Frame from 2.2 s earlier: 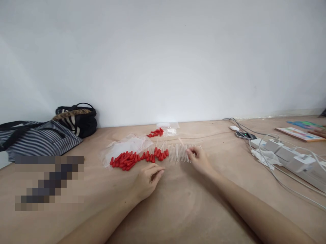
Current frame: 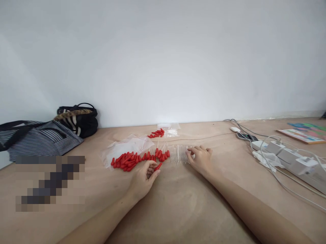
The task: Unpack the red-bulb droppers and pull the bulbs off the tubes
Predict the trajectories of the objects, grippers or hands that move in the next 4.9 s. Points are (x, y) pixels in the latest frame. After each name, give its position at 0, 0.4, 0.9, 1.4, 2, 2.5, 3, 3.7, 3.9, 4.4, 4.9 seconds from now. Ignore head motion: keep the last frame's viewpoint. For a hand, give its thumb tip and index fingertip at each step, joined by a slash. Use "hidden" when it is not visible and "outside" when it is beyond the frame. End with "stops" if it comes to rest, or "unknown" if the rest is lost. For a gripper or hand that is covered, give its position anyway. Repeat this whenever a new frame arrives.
red rubber bulb: (158, 167) (170, 170) (207, 152) (205, 152) (207, 149) stops
red rubber bulb: hidden hidden hidden hidden hidden hidden (168, 172) (164, 173) (163, 170) (164, 167) (174, 167)
clear glass tube: hidden hidden hidden hidden hidden hidden (174, 171) (171, 174) (180, 156) (179, 153) hidden
left hand: (159, 171)/(158, 167) (171, 178)/(167, 174) (168, 179)/(169, 174) (163, 173)/(163, 173) (158, 169)/(158, 168) (156, 151)/(153, 155) (164, 173)/(166, 175) (162, 171)/(162, 179) (162, 170)/(163, 174) (161, 170)/(162, 169) (164, 166)/(163, 166)
right hand: (187, 152)/(186, 153) (175, 161)/(173, 164) (207, 148)/(209, 151) (201, 158)/(205, 154) (199, 160)/(206, 160) (192, 155)/(198, 160) (177, 169)/(174, 169) (177, 171)/(179, 174) (185, 156)/(185, 161) (180, 147)/(181, 149) (180, 166)/(176, 165)

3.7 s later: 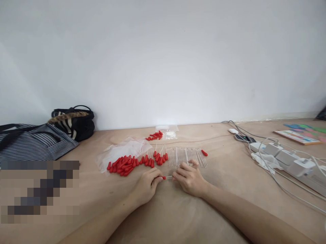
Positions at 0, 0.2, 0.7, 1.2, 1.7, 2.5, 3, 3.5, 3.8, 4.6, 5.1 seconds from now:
red rubber bulb: (163, 178) (161, 174) (162, 171) (173, 171) (205, 153) stops
red rubber bulb: hidden hidden hidden hidden hidden (164, 180) (162, 181) (159, 176) (160, 176) (176, 163) (204, 146)
clear glass tube: (170, 178) (179, 159) (178, 156) hidden hidden hidden hidden hidden hidden hidden hidden
clear glass tube: hidden hidden hidden hidden hidden (170, 180) (171, 181) (193, 155) hidden hidden hidden
left hand: (160, 175)/(161, 183) (160, 174)/(162, 178) (160, 174)/(161, 173) (162, 170)/(162, 169) (157, 156)/(155, 161) (162, 181)/(162, 183) (160, 181)/(160, 187) (157, 178)/(162, 179) (157, 178)/(164, 178) (165, 171)/(164, 167) (163, 161)/(163, 160)
right hand: (176, 175)/(178, 178) (184, 160)/(184, 164) (179, 149)/(180, 151) (179, 169)/(174, 168) (209, 152)/(208, 155) (171, 179)/(171, 179) (173, 179)/(178, 182) (193, 152)/(192, 154) (191, 152)/(191, 154) (182, 164)/(178, 163) (205, 147)/(206, 150)

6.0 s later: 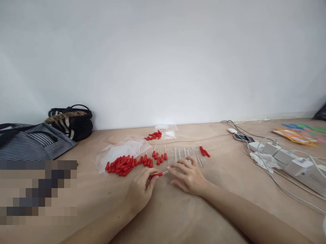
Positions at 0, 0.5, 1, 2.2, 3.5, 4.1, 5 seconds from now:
red rubber bulb: (157, 175) (164, 179) (159, 175) (165, 173) hidden (229, 167) (229, 167)
red rubber bulb: hidden hidden hidden hidden (149, 164) (165, 178) (156, 172)
clear glass tube: (166, 172) (169, 180) (172, 175) hidden hidden hidden hidden
clear glass tube: hidden hidden hidden hidden (157, 155) (173, 177) (195, 154)
left hand: (156, 175)/(158, 173) (163, 179)/(164, 182) (158, 175)/(160, 181) (161, 177)/(163, 179) (148, 168)/(147, 170) (161, 180)/(164, 180) (153, 173)/(159, 171)
right hand: (173, 178)/(169, 169) (173, 177)/(174, 180) (177, 173)/(176, 174) (169, 179)/(166, 171) (201, 160)/(201, 157) (175, 179)/(173, 174) (197, 153)/(192, 152)

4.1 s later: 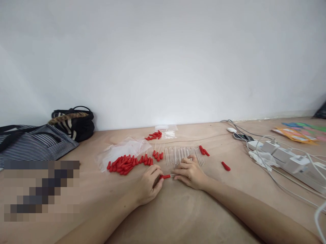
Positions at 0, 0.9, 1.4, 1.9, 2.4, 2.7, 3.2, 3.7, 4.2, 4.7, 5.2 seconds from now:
red rubber bulb: (226, 166) (226, 166) (226, 166) (227, 167) (204, 152) (206, 161) stops
red rubber bulb: (165, 176) (156, 171) (155, 173) (156, 172) (161, 171) (167, 175) (215, 152) (212, 158) stops
red rubber bulb: hidden hidden hidden hidden hidden hidden hidden (155, 156) (164, 174) stops
clear glass tube: (173, 176) (195, 153) hidden hidden hidden hidden hidden hidden hidden hidden hidden
clear glass tube: hidden hidden hidden hidden hidden hidden hidden (161, 149) (172, 172) (171, 176) (171, 175)
left hand: (162, 178)/(165, 179) (154, 172)/(159, 170) (154, 173)/(159, 171) (155, 173)/(158, 171) (158, 173)/(162, 172) (163, 178)/(166, 176) (159, 159)/(157, 158) (153, 158)/(152, 159) (159, 174)/(160, 175) (163, 175)/(164, 180) (162, 175)/(165, 180)
right hand: (175, 178)/(173, 173) (196, 152)/(192, 152) (195, 151)/(193, 154) (224, 167)/(221, 161) (194, 154)/(195, 155) (173, 175)/(168, 177) (217, 154)/(220, 159) (213, 156)/(216, 161) (176, 171)/(173, 169) (177, 174)/(178, 177) (178, 172)/(177, 175)

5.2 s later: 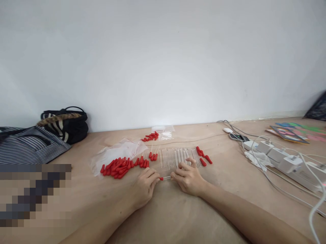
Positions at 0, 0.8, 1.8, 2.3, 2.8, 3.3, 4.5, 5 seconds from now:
red rubber bulb: (161, 178) (151, 170) (200, 144) (204, 152) (205, 153) hidden (204, 153) (204, 153)
red rubber bulb: hidden hidden hidden hidden (148, 158) (156, 177) (152, 176) (153, 174)
clear glass tube: (167, 178) (163, 154) hidden hidden hidden hidden hidden hidden
clear glass tube: hidden hidden hidden hidden (154, 150) (171, 171) (167, 174) (170, 155)
left hand: (158, 177)/(161, 183) (150, 172)/(154, 169) (148, 160)/(150, 159) (154, 158)/(151, 156) (146, 161)/(145, 163) (152, 178)/(153, 180) (152, 176)/(154, 182) (150, 175)/(156, 173)
right hand: (175, 175)/(174, 177) (164, 154)/(165, 155) (199, 147)/(197, 146) (204, 148)/(205, 152) (206, 147)/(206, 153) (177, 168)/(175, 160) (175, 173)/(172, 174) (170, 150)/(169, 152)

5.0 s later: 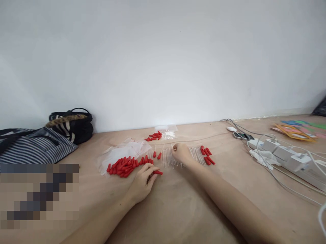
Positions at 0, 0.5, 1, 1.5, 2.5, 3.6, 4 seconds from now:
red rubber bulb: (157, 173) (159, 172) (204, 144) (213, 158) stops
red rubber bulb: (159, 156) (159, 156) (159, 156) (159, 163) (159, 180) (154, 173) (156, 173)
clear glass tube: hidden hidden hidden hidden (167, 178) (174, 154) hidden
left hand: (155, 174)/(160, 172) (157, 174)/(158, 172) (155, 159)/(156, 157) (161, 152)/(158, 156) (160, 182)/(162, 182) (153, 174)/(158, 171) (154, 175)/(155, 176)
right hand: (174, 149)/(173, 151) (160, 162)/(161, 158) (204, 146)/(203, 146) (212, 157)/(214, 159) (172, 176)/(170, 176) (176, 150)/(176, 153) (165, 154)/(167, 154)

